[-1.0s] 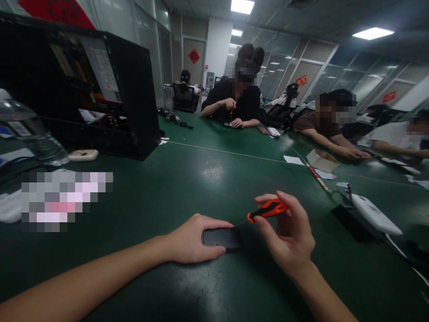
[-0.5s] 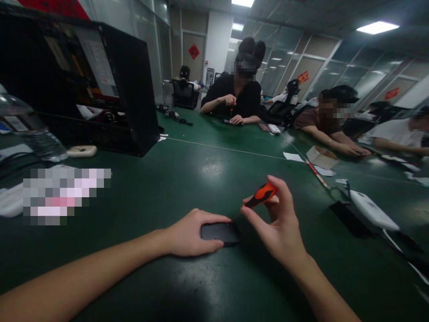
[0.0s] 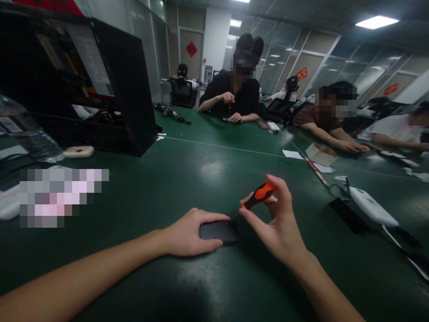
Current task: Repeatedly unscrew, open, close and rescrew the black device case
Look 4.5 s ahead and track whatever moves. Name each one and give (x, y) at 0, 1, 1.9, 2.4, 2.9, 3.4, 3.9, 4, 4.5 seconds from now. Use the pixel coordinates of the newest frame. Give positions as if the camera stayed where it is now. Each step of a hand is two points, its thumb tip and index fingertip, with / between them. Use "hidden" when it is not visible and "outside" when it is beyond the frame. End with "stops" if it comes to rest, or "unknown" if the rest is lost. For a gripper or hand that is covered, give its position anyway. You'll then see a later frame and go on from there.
orange and black screwdriver: (254, 199) (254, 199) (252, 204) (257, 198) (258, 205) (266, 214) (258, 233) (250, 225) (243, 223)
left hand: (222, 247)/(232, 222) (222, 247)/(232, 222) (222, 247)/(232, 223) (216, 253)/(232, 223) stops
right hand: (244, 211)/(263, 176) (247, 210)/(263, 175) (244, 213)/(262, 182) (248, 210)/(258, 179) (248, 215)/(266, 189) (247, 224)/(290, 192) (237, 234)/(231, 225) (234, 231)/(230, 221) (230, 231)/(228, 220)

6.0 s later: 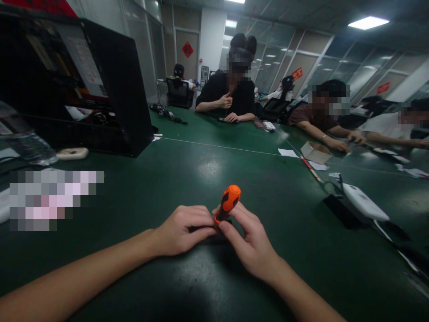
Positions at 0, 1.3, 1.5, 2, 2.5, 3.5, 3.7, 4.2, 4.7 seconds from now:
orange and black screwdriver: (226, 206) (235, 216) (241, 221) (279, 219) (264, 212) (251, 224) (255, 216) (243, 220) (246, 221)
black device case with green circuit board: hidden (212, 235) (208, 235) (207, 233) (207, 228) stops
left hand: (216, 231)/(220, 236) (216, 241)/(223, 228) (211, 242)/(222, 225) (216, 239)/(218, 219) (214, 235)/(216, 216) (218, 239)/(220, 221) (219, 238)/(221, 220) (220, 239)/(220, 217) (218, 238)/(219, 216)
right hand: (221, 221)/(216, 221) (228, 231)/(244, 194) (229, 230)/(245, 209) (265, 206)/(281, 207) (260, 200)/(274, 200) (252, 228)/(256, 232) (249, 223)/(260, 234) (235, 226)/(244, 234) (242, 223)/(254, 234)

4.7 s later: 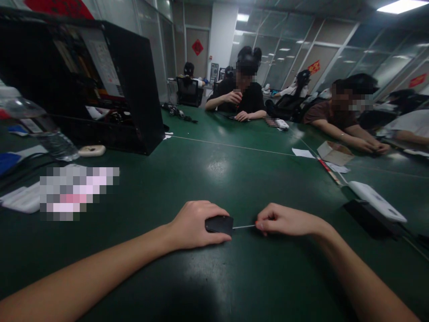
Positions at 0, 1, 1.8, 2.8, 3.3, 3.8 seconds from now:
orange and black screwdriver: (258, 224) (236, 215) (251, 201) (243, 202) stops
black device case with green circuit board: (219, 229) (221, 234) (219, 229) (202, 221) (291, 234) outside
flat black case lid: (219, 224) (213, 221) (212, 211) (203, 189) (205, 188) (219, 212)
left hand: (229, 240)/(230, 218) (219, 236)/(226, 214) (218, 222)/(222, 204) (203, 179)/(213, 192) (203, 178)/(211, 189) (217, 217)/(225, 200)
right hand: (255, 226)/(267, 238) (236, 215)/(235, 212) (248, 206)/(247, 204) (206, 234)/(199, 213) unknown

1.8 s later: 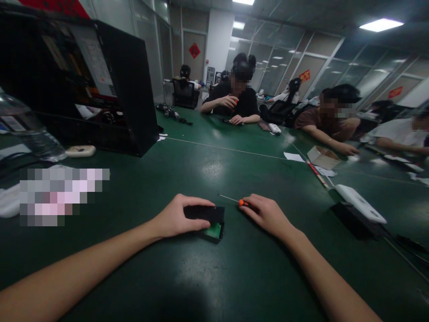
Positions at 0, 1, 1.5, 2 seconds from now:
black device case with green circuit board: (212, 232) (195, 224) (280, 236) (415, 254)
flat black case lid: (204, 214) (196, 192) (198, 191) (211, 214)
left hand: (210, 224)/(215, 207) (197, 181)/(206, 195) (197, 181)/(204, 191) (209, 220)/(218, 202)
right hand: (241, 208)/(240, 207) (198, 237)/(192, 216) unknown

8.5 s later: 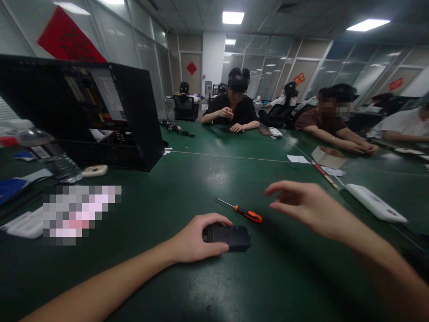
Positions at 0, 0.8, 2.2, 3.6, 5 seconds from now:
orange and black screwdriver: (243, 212) (272, 201) (262, 200) stops
left hand: (228, 250)/(233, 227) (241, 242)/(240, 225) (239, 244)/(241, 226) (236, 244)/(240, 225) (242, 208)/(239, 212)

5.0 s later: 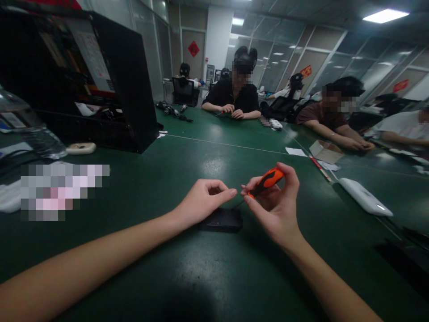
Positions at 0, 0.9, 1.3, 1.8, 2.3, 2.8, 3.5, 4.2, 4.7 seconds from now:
orange and black screwdriver: (260, 185) (256, 194) (251, 197) (250, 205) (249, 201) stops
left hand: (237, 192)/(233, 197) (224, 229)/(226, 211) (224, 229)/(226, 207) (200, 181)/(197, 194) (211, 189)/(221, 191) (224, 232)/(231, 212) stops
right hand: (245, 198)/(274, 165) (245, 207)/(275, 170) (240, 211)/(269, 174) (239, 219)/(271, 186) (237, 217)/(269, 181) (239, 218)/(270, 183) (238, 220)/(261, 181) (241, 215)/(261, 178) (242, 216)/(263, 178)

